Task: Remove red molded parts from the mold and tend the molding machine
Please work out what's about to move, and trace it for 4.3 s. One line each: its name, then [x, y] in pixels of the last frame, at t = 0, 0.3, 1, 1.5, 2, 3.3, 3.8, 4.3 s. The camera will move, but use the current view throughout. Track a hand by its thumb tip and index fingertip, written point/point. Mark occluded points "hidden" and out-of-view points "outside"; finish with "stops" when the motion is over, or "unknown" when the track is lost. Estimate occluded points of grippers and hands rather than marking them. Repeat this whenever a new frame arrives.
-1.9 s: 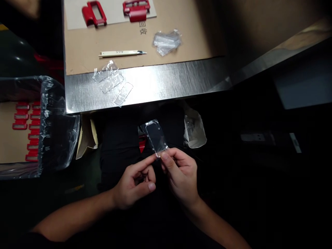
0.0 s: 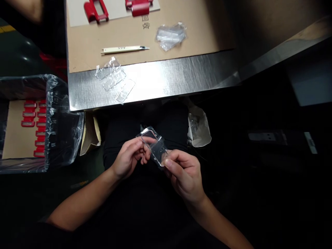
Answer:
clear plastic lens: [155, 147] [153, 150] [149, 157] [149, 147] [151, 142] hidden hidden hidden
left hand: [142, 141]/[155, 141] [143, 136]/[146, 142] [134, 139]/[136, 147] [113, 130]/[127, 122] [119, 142]/[132, 113] unknown
right hand: [165, 159]/[165, 169] [164, 161]/[164, 170] [161, 166]/[164, 176] [160, 158]/[161, 167] [159, 152]/[162, 163] unknown

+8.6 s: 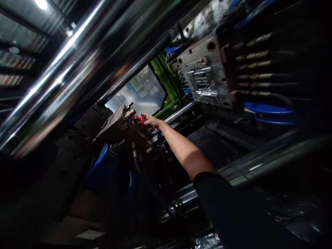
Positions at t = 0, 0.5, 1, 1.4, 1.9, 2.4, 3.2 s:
red molded frame part: [137, 119] [153, 137] hidden hidden hidden hidden hidden
red molded frame part: [143, 120] [160, 136] hidden hidden hidden hidden hidden
right hand: [142, 126]/[141, 117] [162, 152]/[158, 128] unknown

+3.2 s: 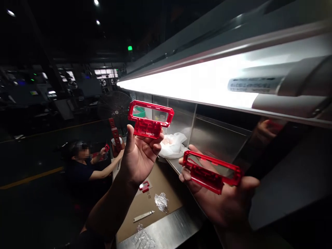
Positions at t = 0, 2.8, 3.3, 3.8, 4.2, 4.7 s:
red molded frame part: [150, 119] [96, 164] [95, 166] [110, 160] [147, 163] [131, 190]
red molded frame part: [210, 172] [178, 219] [173, 218] [170, 218] [189, 239] [171, 221]
left hand: [126, 123]/[151, 123] [77, 179]/[97, 160] [78, 177]/[97, 163] [92, 171]/[111, 158] [137, 168]/[150, 167] [132, 188]/[132, 191]

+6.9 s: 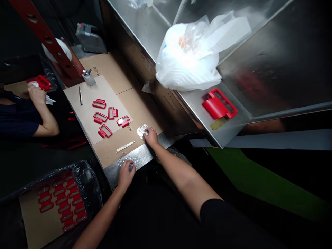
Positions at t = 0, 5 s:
left hand: [134, 166]/[135, 164] outside

